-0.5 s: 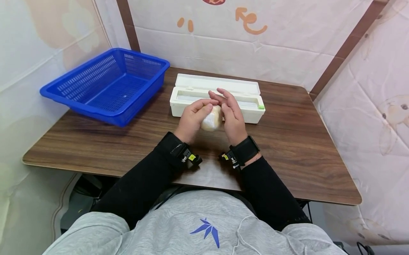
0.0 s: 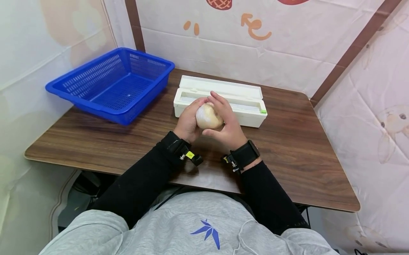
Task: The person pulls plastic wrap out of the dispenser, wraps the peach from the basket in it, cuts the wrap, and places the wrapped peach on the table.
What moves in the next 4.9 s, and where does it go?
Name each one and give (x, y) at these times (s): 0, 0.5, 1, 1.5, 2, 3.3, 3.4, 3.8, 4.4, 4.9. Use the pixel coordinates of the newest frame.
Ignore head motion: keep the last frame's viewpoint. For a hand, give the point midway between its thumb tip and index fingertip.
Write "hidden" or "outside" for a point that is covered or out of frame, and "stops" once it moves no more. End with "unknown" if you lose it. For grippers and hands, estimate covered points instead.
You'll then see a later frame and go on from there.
peach in plastic wrap: (208, 117) (230, 107) (216, 113) (217, 115) (223, 110) (222, 109) (222, 108) (218, 104) stops
left hand: (200, 99) (209, 102) (208, 100) (206, 105) (208, 100) (209, 103) (209, 103) (204, 98) stops
right hand: (198, 112) (228, 96) (207, 103) (203, 109) (212, 103) (220, 98) (221, 97) (215, 98) (215, 99) (213, 101)

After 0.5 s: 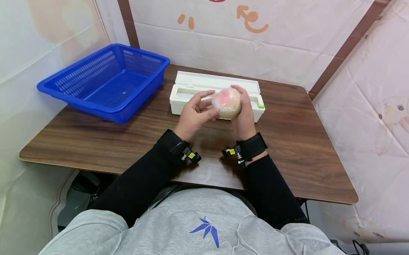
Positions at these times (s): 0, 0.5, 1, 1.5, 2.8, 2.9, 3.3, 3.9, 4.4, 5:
peach in plastic wrap: (227, 103) (214, 110) (214, 112) (220, 106) (219, 105) (219, 104) (215, 100) (216, 101) (215, 103) (213, 106)
right hand: (225, 92) (203, 100) (200, 105) (209, 99) (217, 94) (218, 93) (212, 94) (212, 96) (210, 97) (208, 101)

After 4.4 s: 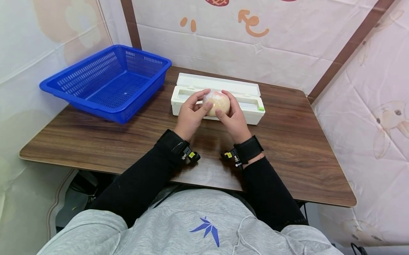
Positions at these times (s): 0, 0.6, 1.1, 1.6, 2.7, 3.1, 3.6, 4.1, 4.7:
peach in plastic wrap: (217, 104) (214, 108) (214, 112) (216, 112) (214, 110) (213, 107) (212, 105) (210, 107) (208, 105)
right hand: (211, 99) (209, 102) (207, 106) (208, 106) (209, 104) (208, 104) (210, 102) (216, 102) (226, 99)

